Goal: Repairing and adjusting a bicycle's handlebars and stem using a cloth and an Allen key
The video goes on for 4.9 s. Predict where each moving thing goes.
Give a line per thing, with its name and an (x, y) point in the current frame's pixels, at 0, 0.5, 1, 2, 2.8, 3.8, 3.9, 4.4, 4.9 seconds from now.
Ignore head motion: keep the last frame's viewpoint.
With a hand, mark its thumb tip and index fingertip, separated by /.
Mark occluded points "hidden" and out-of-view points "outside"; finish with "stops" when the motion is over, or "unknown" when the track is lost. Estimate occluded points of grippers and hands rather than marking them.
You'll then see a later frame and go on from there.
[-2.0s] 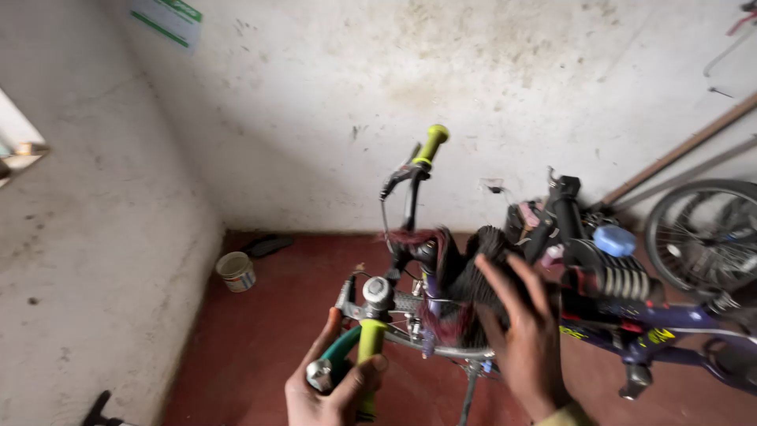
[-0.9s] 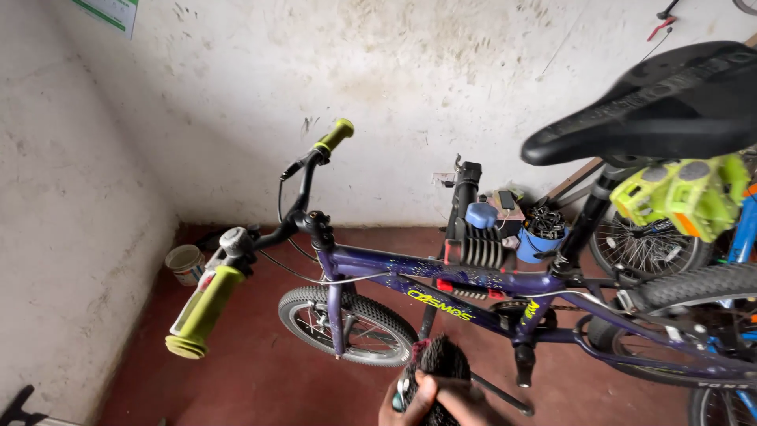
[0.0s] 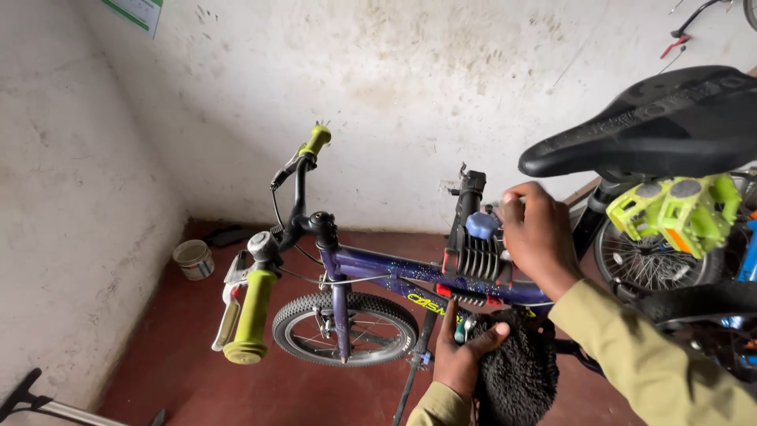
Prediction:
dark fluffy cloth: (518, 367) (499, 353) (498, 346) (467, 341) (474, 344) stops
blue clamp knob: (483, 225) (481, 225) (481, 228) (476, 236) (479, 248) (482, 249) (485, 247) (484, 238) (484, 237)
left hand: (504, 326)/(455, 299) (496, 277)/(482, 300) (482, 269)/(467, 296) (466, 265)/(464, 254) (475, 278)/(463, 277) (480, 287)/(457, 279) (483, 286)/(458, 280) (476, 279)/(463, 267) (478, 277)/(462, 262)
right hand: (509, 197)/(506, 201) (486, 229)/(473, 199) (472, 232)/(476, 215) (466, 218)/(490, 229) (478, 241)/(496, 241) (478, 238)/(495, 261) (483, 216)/(499, 254) (477, 210)/(510, 250) (461, 236)/(502, 240)

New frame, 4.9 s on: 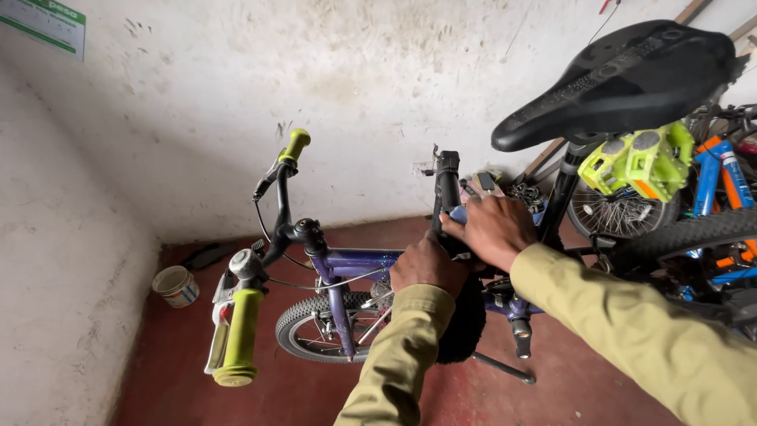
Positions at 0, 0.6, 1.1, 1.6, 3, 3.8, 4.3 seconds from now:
dark fluffy cloth: (464, 324) (465, 324) (462, 325) (461, 326) (462, 330) (372, 250) (345, 255)
teal T-handle Allen key: hidden hidden hidden hidden hidden (231, 393) (182, 353)
purple bicycle with green grips: (378, 264) (378, 264) (378, 264) (378, 264) (378, 264) (378, 264) (421, 281)
left hand: (458, 257)/(441, 245) (454, 257)/(447, 244) (462, 260)/(439, 252) (478, 262)/(441, 250) (451, 265)/(442, 245) (169, 389)/(264, 333) (219, 332)/(216, 339)
right hand: (437, 220)/(476, 216) (443, 212)/(470, 188) (446, 211)/(461, 219) (443, 220)/(452, 214) (453, 257)/(471, 216) (363, 288)/(381, 213) (329, 282)/(342, 232)

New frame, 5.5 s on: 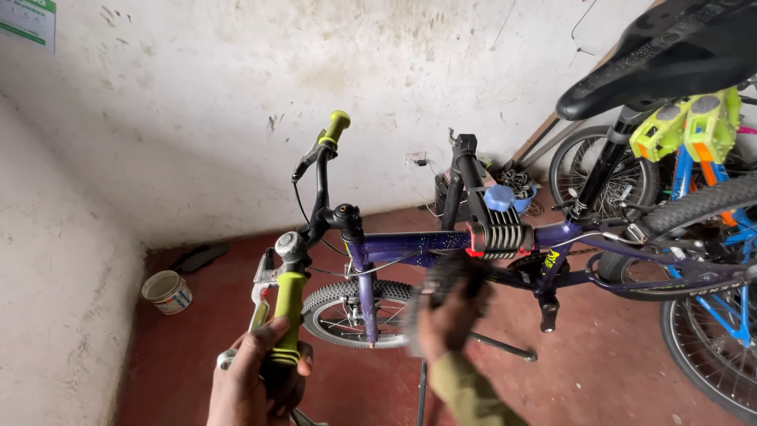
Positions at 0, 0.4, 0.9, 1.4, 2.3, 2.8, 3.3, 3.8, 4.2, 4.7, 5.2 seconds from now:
dark fluffy cloth: (447, 290) (411, 294) (389, 305) (633, 267) (701, 329) (621, 280) (647, 286) (691, 332) (719, 267) (752, 275) (605, 326)
teal T-handle Allen key: hidden hidden hidden (329, 361) (479, 183) (479, 183) (478, 194) (479, 200) (492, 203) hidden hidden
silver spanner: (303, 418) (306, 420) (300, 422) (364, 334) (434, 240) (438, 240) (448, 264) (450, 269) (468, 279) (489, 294) (483, 295)
purple bicycle with green grips: (438, 248) (435, 248) (439, 250) (449, 250) (431, 255) (434, 255) (437, 252) (438, 254) (449, 256) (464, 260) (457, 258)
left hand: (279, 321)/(294, 329) (279, 318)/(280, 342) (270, 317)/(288, 325) (349, 338)/(341, 324) (532, 192)/(494, 184) (529, 197)/(495, 176) (534, 199)/(499, 200) (532, 207)/(503, 201) (542, 209)/(512, 197) (555, 210)/(518, 197) (551, 205)/(510, 200)
right hand: (430, 292)/(462, 274) (413, 324)/(415, 276) (391, 311)/(394, 264) (621, 275)/(685, 249) (702, 320)/outside (625, 314)/(628, 270) (660, 322)/(670, 267) (710, 348)/(684, 307) (701, 284)/(718, 238) outside (601, 338)/(625, 288)

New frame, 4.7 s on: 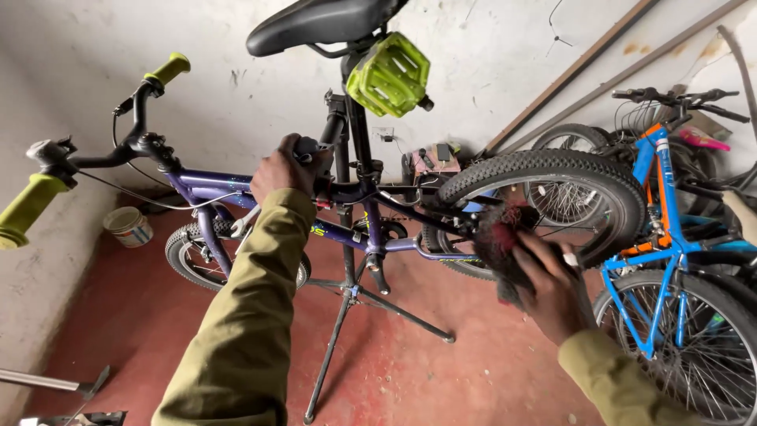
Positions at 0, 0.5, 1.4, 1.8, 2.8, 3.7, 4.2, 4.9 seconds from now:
dark fluffy cloth: (506, 246) (387, 272) (313, 235) (312, 252) (412, 175) (304, 218) (276, 230) (271, 223)
left hand: (327, 156)/(301, 141) (330, 153)/(303, 145) (311, 162)/(303, 141) (325, 154)/(300, 146) (320, 154)/(298, 141) (316, 166)/(301, 146) (309, 162)/(297, 146) (307, 158)/(297, 145)
right hand: (521, 278)/(513, 250) (390, 293)/(410, 247) (338, 265)/(345, 238) (353, 266)/(370, 251) (426, 131)/(465, 109) (373, 266)/(370, 231) (339, 226)/(347, 216) (319, 263)/(334, 217)

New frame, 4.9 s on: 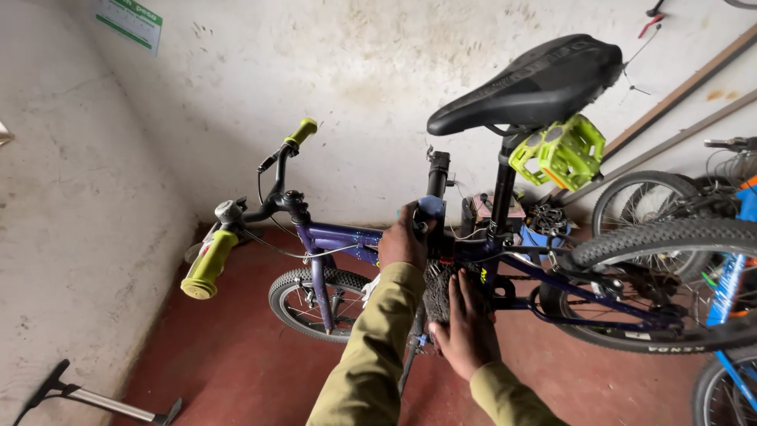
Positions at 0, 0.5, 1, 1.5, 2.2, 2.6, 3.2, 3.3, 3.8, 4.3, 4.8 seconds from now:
dark fluffy cloth: (442, 296) (482, 319) stops
teal T-handle Allen key: hidden (472, 343) (527, 345) (612, 315) hidden hidden (587, 189) (588, 207) (582, 220) hidden hidden
black bicycle saddle: (535, 85) (535, 85) (535, 85) (535, 85) (535, 85) (521, 141) (515, 184) stops
purple bicycle with green grips: (364, 244) (381, 247) stops
left hand: (432, 220)/(419, 206) (504, 332)/(485, 315) (497, 333)/(513, 307) (460, 254)/(466, 251) (475, 218)/(470, 228) (480, 234)/(483, 225) (500, 231)/(481, 215) (503, 234)/(483, 220) (506, 243)/(490, 226) (496, 245)/(489, 222) (498, 249)/(487, 219)
right hand: (433, 323)/(452, 278) (520, 357)/(494, 361) (537, 356)/(528, 356) (578, 306)/(571, 331) (507, 207)/(506, 197) (508, 211)/(507, 207) (578, 200)/(558, 198) (575, 228)/(559, 210) (558, 246)/(560, 250) (585, 182)/(587, 178) (564, 172)/(566, 171)

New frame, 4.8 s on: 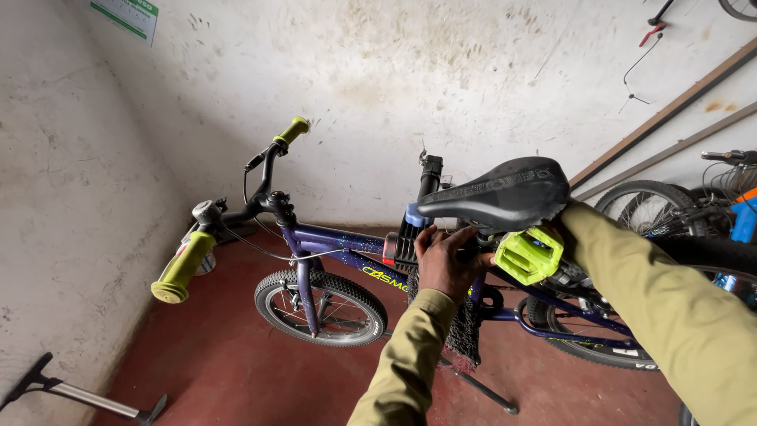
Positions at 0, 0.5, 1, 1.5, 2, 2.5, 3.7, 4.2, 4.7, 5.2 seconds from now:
purple bicycle with green grips: (367, 252) (367, 252) (367, 252) (367, 252) (367, 252) (367, 252) (367, 252) (367, 252) (367, 260) (330, 250)
right hand: (555, 185)/(557, 183) (569, 221)/(570, 222) (594, 233)/(593, 237) (583, 226)/(580, 232) (554, 172)/(550, 184) (581, 155)/(574, 174) unknown

